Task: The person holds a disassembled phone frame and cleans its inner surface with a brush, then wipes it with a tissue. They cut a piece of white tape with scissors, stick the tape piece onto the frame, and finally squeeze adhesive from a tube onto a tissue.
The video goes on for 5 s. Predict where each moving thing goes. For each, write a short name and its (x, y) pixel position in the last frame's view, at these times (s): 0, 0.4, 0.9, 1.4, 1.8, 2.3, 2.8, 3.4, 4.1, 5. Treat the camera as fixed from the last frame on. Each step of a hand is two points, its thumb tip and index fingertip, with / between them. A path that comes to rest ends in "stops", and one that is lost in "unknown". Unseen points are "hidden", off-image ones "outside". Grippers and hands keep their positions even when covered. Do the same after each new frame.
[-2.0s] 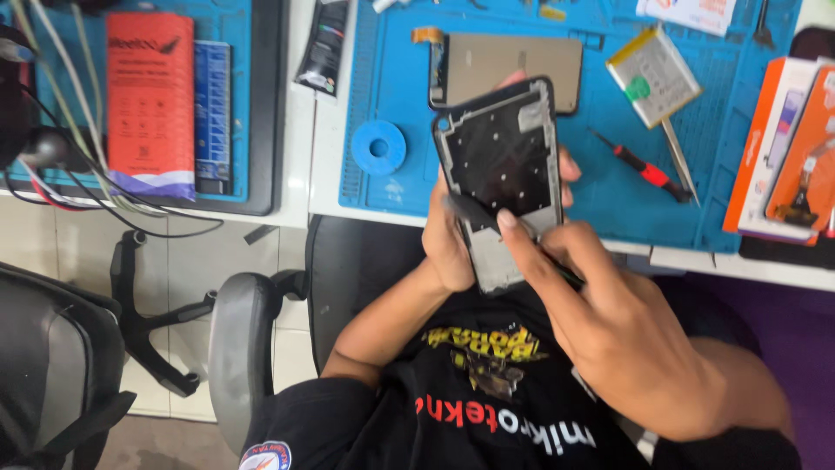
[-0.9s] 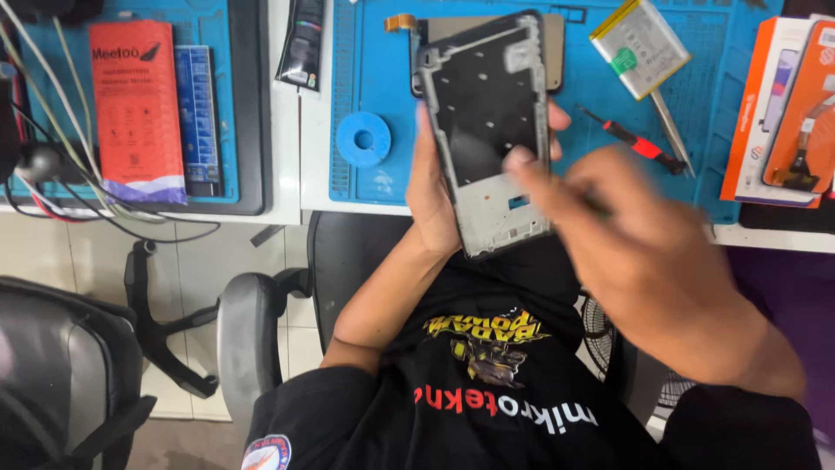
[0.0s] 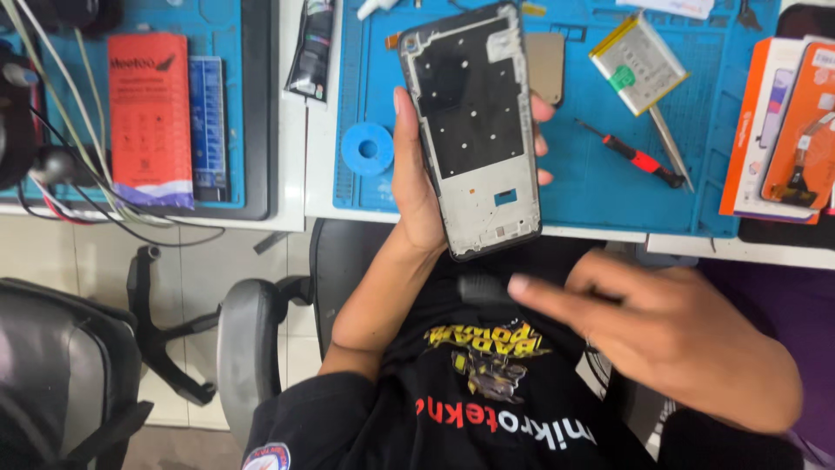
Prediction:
disassembled phone frame: (474, 131) (507, 156) (502, 157) (496, 155) (489, 152) (462, 152) (452, 151) (467, 147) (468, 143) (516, 183)
black and green brush: (555, 290) (574, 302) (602, 245) (584, 275) (578, 234) (505, 220) (525, 192) (500, 236) (522, 214) (679, 150)
left hand: (388, 94)/(522, 90) (409, 111)/(554, 130) (412, 117)/(542, 125) (410, 123)/(543, 123) (397, 133)/(529, 118) (371, 171)/(486, 115) (359, 185)/(472, 113) (365, 151)/(489, 107) (374, 157)/(495, 100) (424, 139)/(513, 69)
right hand: (582, 308)/(522, 267) (596, 315)/(536, 279) (616, 290)/(548, 241) (608, 290)/(543, 251) (594, 273)/(545, 225) (570, 247)/(534, 198) (578, 267)/(529, 208) (585, 277)/(535, 218) (579, 304)/(528, 263) (679, 168)/(619, 122)

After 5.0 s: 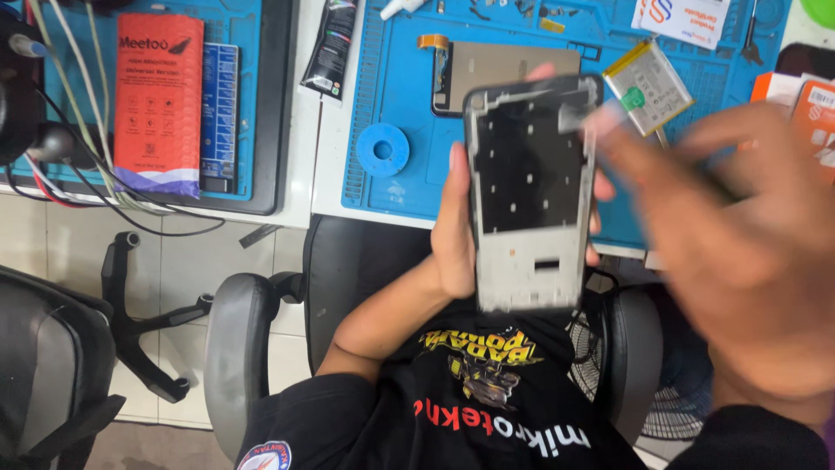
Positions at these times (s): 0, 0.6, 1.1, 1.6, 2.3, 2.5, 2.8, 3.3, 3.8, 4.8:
disassembled phone frame: (530, 193) (536, 175) (481, 130) (475, 119) (428, 132) (427, 145) (455, 154) (488, 162) (527, 201) (525, 198)
black and green brush: (691, 172) (497, 171) (577, 254) (567, 253) (560, 199) (579, 200) (533, 231) (594, 180) (601, 126) (537, 136)
left hand: (446, 144)/(531, 81) (452, 140)/(544, 81) (390, 88)/(535, 76) (384, 94)/(515, 69) (330, 148)/(434, 76) (325, 170)/(439, 97) (347, 182)/(472, 109) (387, 164)/(475, 69) (435, 159)/(548, 92) (456, 129)/(557, 99)
right hand: (688, 189)/(637, 142) (606, 220)/(550, 165) (569, 278)/(503, 211) (567, 280)/(500, 213) (577, 251)/(565, 216) (578, 259)/(572, 232) (595, 257)/(588, 226) (597, 245)/(582, 222) (641, 195)/(600, 157) (620, 259)/(553, 227)

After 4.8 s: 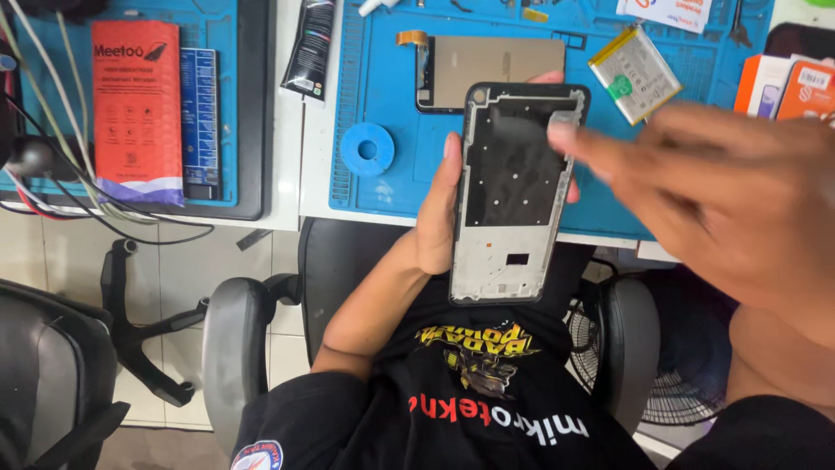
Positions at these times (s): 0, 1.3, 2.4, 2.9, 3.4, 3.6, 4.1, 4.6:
disassembled phone frame: (513, 193) (510, 191) (441, 164) (470, 160) (504, 158) (527, 180) (538, 200) (540, 197)
black and green brush: (524, 129) (587, 315) hidden hidden hidden (624, 199) (672, 253) (571, 182)
left hand: (439, 126)/(543, 90) (444, 137)/(537, 63) (381, 115)/(440, 64) (409, 111)/(465, 51) (442, 107)/(508, 52) (465, 123)/(545, 74) (477, 149)/(560, 94) (484, 142)/(570, 93)
right hand: (612, 250)/(543, 221) (573, 305)/(508, 267) unknown

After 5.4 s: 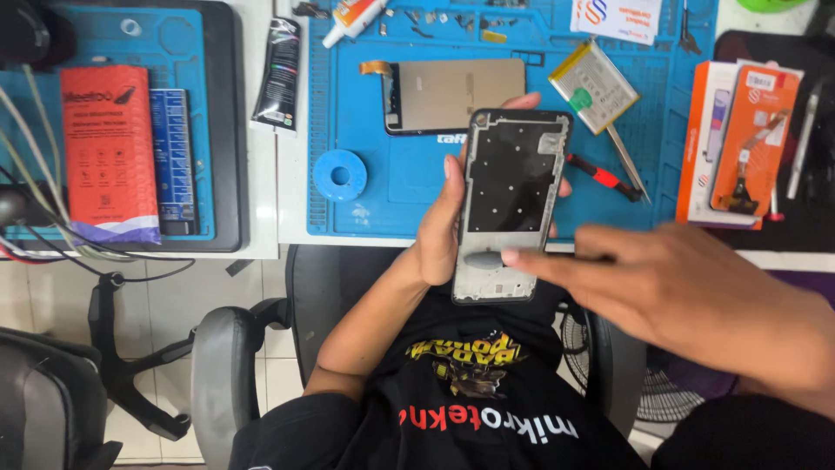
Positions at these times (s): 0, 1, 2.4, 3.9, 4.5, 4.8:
disassembled phone frame: (508, 205) (456, 165) (493, 215) (472, 168) (477, 153) (475, 158)
black and green brush: (574, 257) (568, 246) (635, 125) (507, 99) (553, 167) (565, 135)
left hand: (436, 159)/(526, 107) (374, 136)/(439, 69) (411, 184)/(500, 108) (405, 105)/(481, 63) (398, 151)/(458, 66) (399, 137)/(464, 68)
right hand: (580, 271)/(513, 220) (562, 308)/(521, 268) (695, 184)/(666, 154) (577, 214)/(537, 194) (487, 220)/(623, 106) (478, 220)/(643, 90)

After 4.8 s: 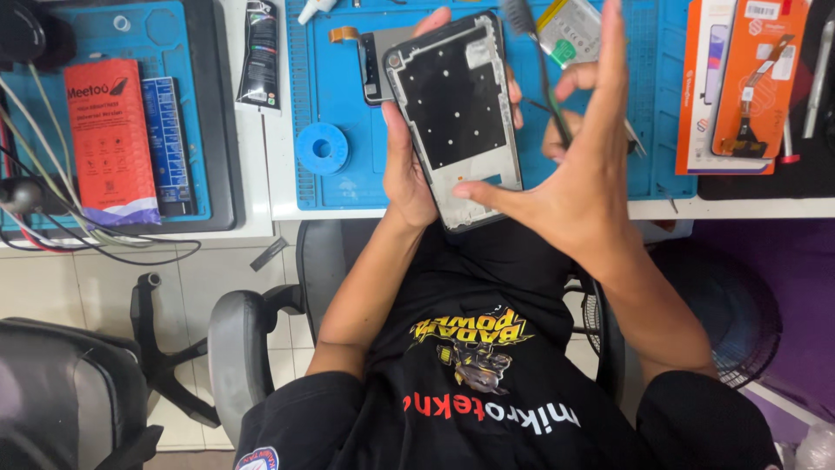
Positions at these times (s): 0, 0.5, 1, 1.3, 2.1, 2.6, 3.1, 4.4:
disassembled phone frame: (457, 121) (500, 160) (370, 145) (389, 160) (387, 161) (426, 100) (468, 68) (438, 198)
black and green brush: (548, 89) (549, 53) (549, 22) outside (648, 30) stops
white tissue: hidden hidden hidden hidden hidden hidden (511, 138) (481, 77)
left hand: (374, 104)/(439, 31) (433, 94)/(517, 84) (301, 113)/(352, 56) (322, 123)/(368, 68) (300, 136)/(351, 61) (344, 67)/(397, 13) (423, 144)/(475, 32) (383, 109)/(438, 53)
right hand: (470, 188)/(623, 30) (486, 107)/outside (541, 76)/(583, 0) (664, 54)/outside (587, 171)/(604, 115) (463, 189)/(469, 108) (475, 253)/(507, 151) (414, 293)/(430, 158)

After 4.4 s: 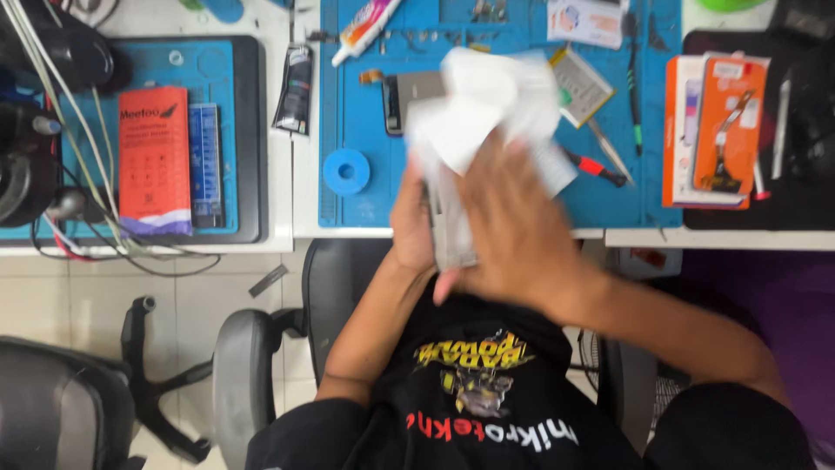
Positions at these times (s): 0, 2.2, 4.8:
disassembled phone frame: (446, 222) (466, 198) (496, 180)
white tissue: (489, 115) outside hidden
left hand: (400, 139)/(450, 94) (431, 235)/(422, 165) unknown
right hand: (423, 310)/(441, 185) outside unknown

